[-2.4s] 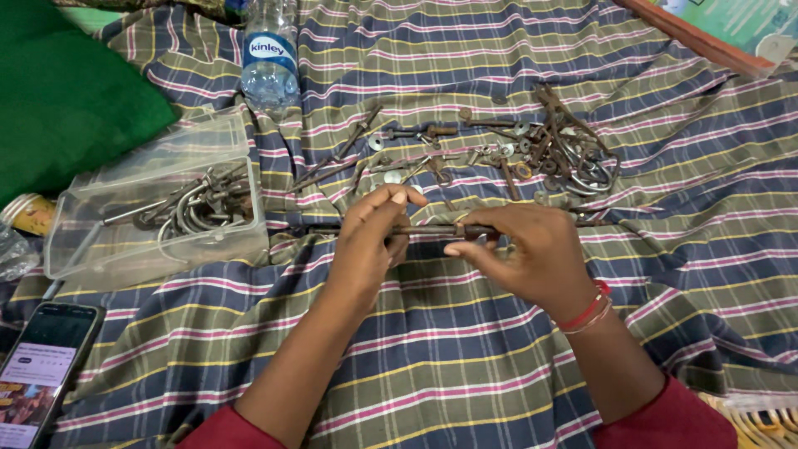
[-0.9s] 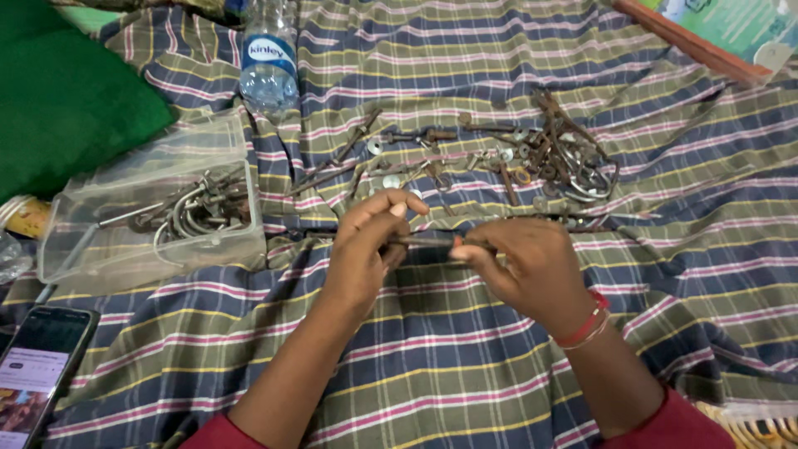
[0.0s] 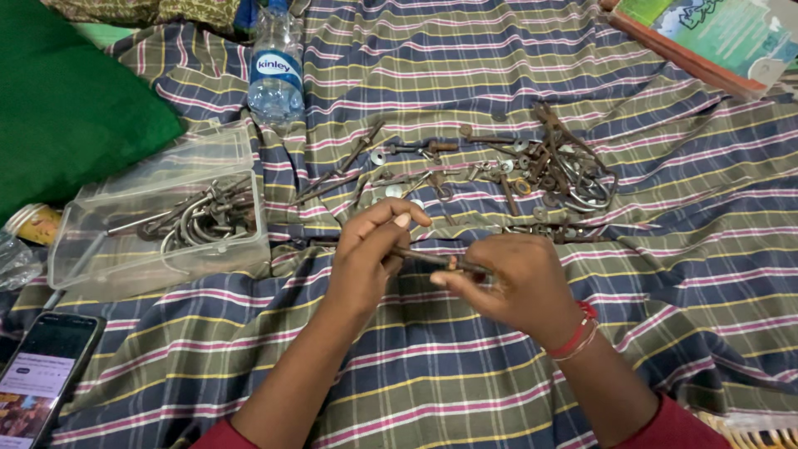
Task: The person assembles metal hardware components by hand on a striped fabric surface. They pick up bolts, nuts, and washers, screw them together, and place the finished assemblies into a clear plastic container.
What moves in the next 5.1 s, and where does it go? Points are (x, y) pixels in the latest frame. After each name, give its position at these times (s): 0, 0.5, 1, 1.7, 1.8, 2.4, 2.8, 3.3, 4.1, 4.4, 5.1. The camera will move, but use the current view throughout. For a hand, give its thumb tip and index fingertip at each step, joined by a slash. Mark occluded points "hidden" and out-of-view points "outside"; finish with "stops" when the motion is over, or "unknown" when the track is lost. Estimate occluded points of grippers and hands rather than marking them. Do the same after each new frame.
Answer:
small rusty nut: (453, 263) (449, 264) (445, 262) (441, 263) (441, 262) (442, 254) (442, 257) stops
right hand: (439, 284)/(472, 273) (439, 280)/(470, 277) (436, 271)/(466, 273) (442, 264)/(451, 268) (439, 270)/(455, 268) (435, 270)/(446, 256) (441, 258)/(452, 263) (437, 270)/(451, 268) (433, 266)/(452, 274) (432, 270)/(455, 276) (428, 278)/(445, 263)

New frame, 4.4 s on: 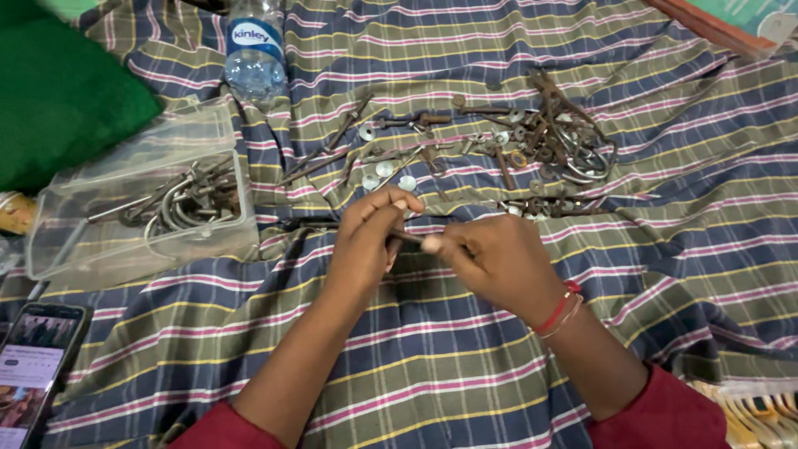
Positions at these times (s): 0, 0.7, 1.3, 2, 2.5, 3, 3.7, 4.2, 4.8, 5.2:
left hand: (398, 204)/(417, 213) (403, 206)/(422, 213) (412, 210)/(430, 219) (412, 214)/(429, 222) (413, 213)/(430, 219) (413, 213)/(432, 221) stops
right hand: (425, 249)/(450, 254) (422, 257)/(439, 241) (425, 261)/(445, 251) (426, 264)/(442, 253) (433, 244)/(451, 254) (428, 254)/(451, 258) (427, 245)/(443, 250) (427, 253)/(454, 258) stops

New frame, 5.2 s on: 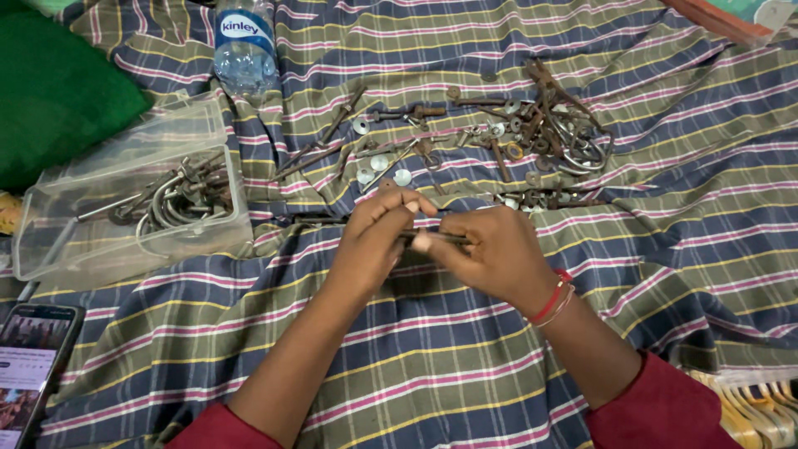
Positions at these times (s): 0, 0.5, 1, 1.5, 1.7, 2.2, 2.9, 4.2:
long rusty bolt: (436, 237) (435, 237) (444, 240) (453, 223) (453, 226) (429, 225) stops
small rusty nut: (421, 233) (421, 234) (430, 237) (427, 184) (426, 185) (423, 195) (419, 193) (425, 197)
left hand: (412, 208)/(429, 215) (408, 205)/(427, 212) (425, 212)/(441, 213) (413, 199)/(427, 188) (413, 195)/(429, 187) (416, 199)/(424, 198) (413, 201)/(421, 190) (417, 203)/(423, 196)
right hand: (423, 237)/(447, 245) (417, 251)/(428, 232) (439, 216)/(449, 237) (450, 203)/(429, 211) (447, 205)/(426, 215) (422, 241)/(425, 229) (440, 229)/(420, 222) (435, 233)/(410, 227)

